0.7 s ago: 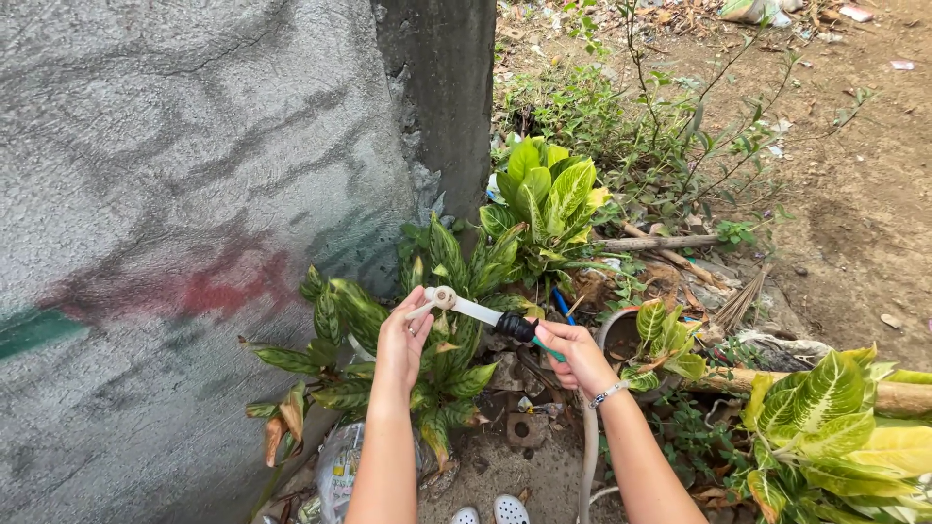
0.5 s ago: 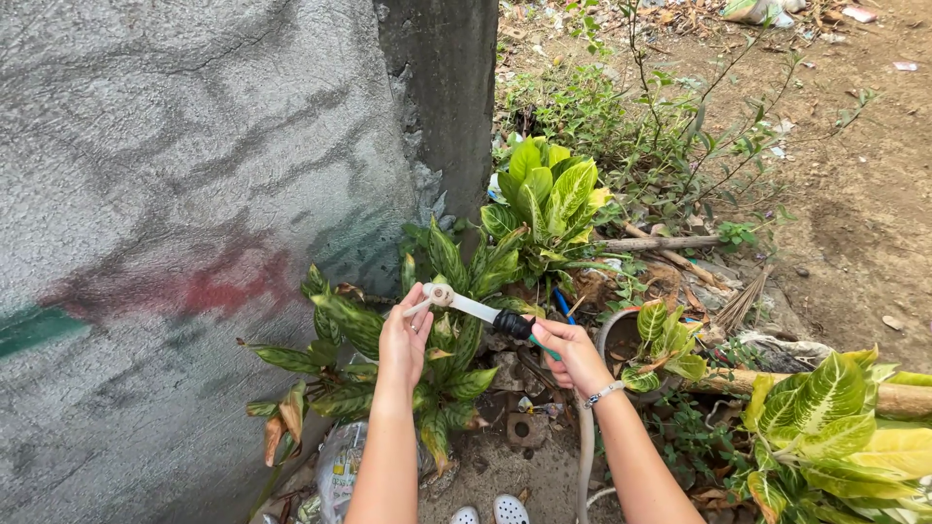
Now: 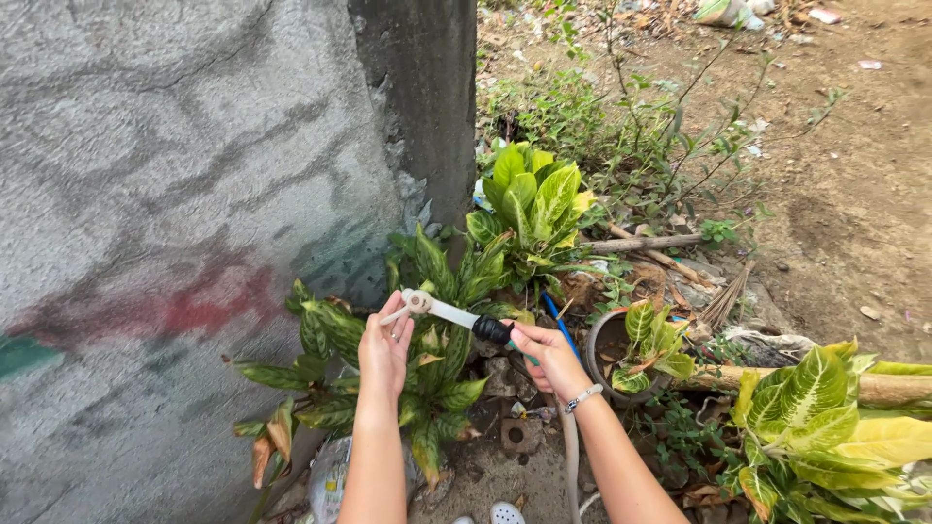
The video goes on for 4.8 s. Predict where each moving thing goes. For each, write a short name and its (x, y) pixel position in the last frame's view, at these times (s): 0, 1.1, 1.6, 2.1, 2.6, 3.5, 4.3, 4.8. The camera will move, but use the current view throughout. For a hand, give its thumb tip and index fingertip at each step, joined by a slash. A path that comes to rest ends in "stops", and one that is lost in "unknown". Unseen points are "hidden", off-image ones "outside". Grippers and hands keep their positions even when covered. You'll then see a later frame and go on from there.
garden hose with white tap nozzle: (491, 330) (490, 327) (488, 325) (493, 333) (487, 341) (454, 303) (440, 323) (491, 319)
left hand: (374, 311)/(396, 293) (372, 310)/(394, 292) (374, 306)/(394, 289) (380, 312)/(403, 297) (372, 324)/(396, 311) (329, 290)/(345, 274) (359, 306)/(355, 292) (378, 284)/(385, 278)
right hand: (515, 333)/(502, 322) (514, 330)/(501, 320) (512, 328)/(498, 318) (518, 333)/(505, 326) (511, 343)/(498, 337) (477, 308)/(465, 297) (469, 319)/(449, 313) (519, 318)/(500, 312)

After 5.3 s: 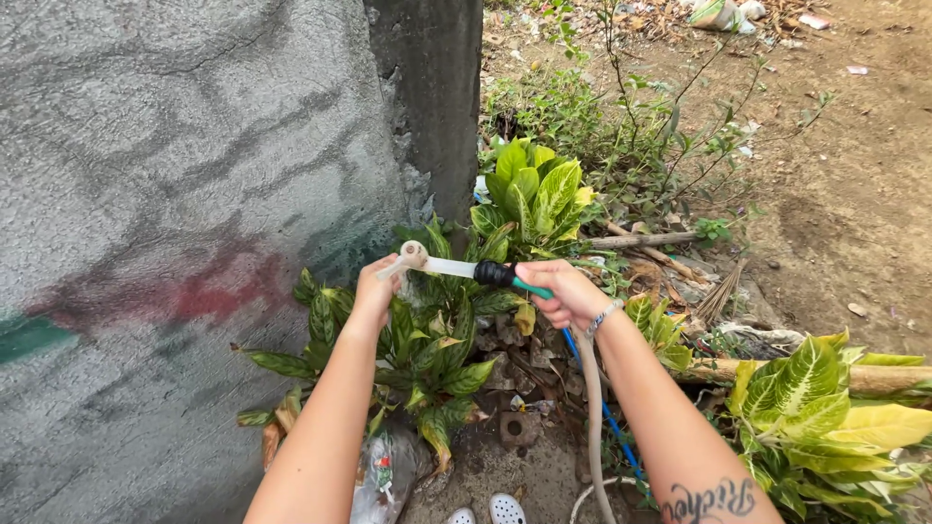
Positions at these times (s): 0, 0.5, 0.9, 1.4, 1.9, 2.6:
garden hose with white tap nozzle: (494, 274) (464, 264) (468, 253) (499, 223) (597, 179) (462, 249)
left hand: (400, 262)/(401, 256) (378, 271)/(385, 267) (367, 261)/(375, 262) (384, 228)/(387, 230) (470, 178)/(471, 180) (371, 234)/(371, 236)
right hand: (520, 268)/(520, 283) (490, 257)/(488, 270) (492, 249)/(483, 257) (521, 226)/(508, 226) (619, 190)/(606, 189) (495, 239)/(493, 256)

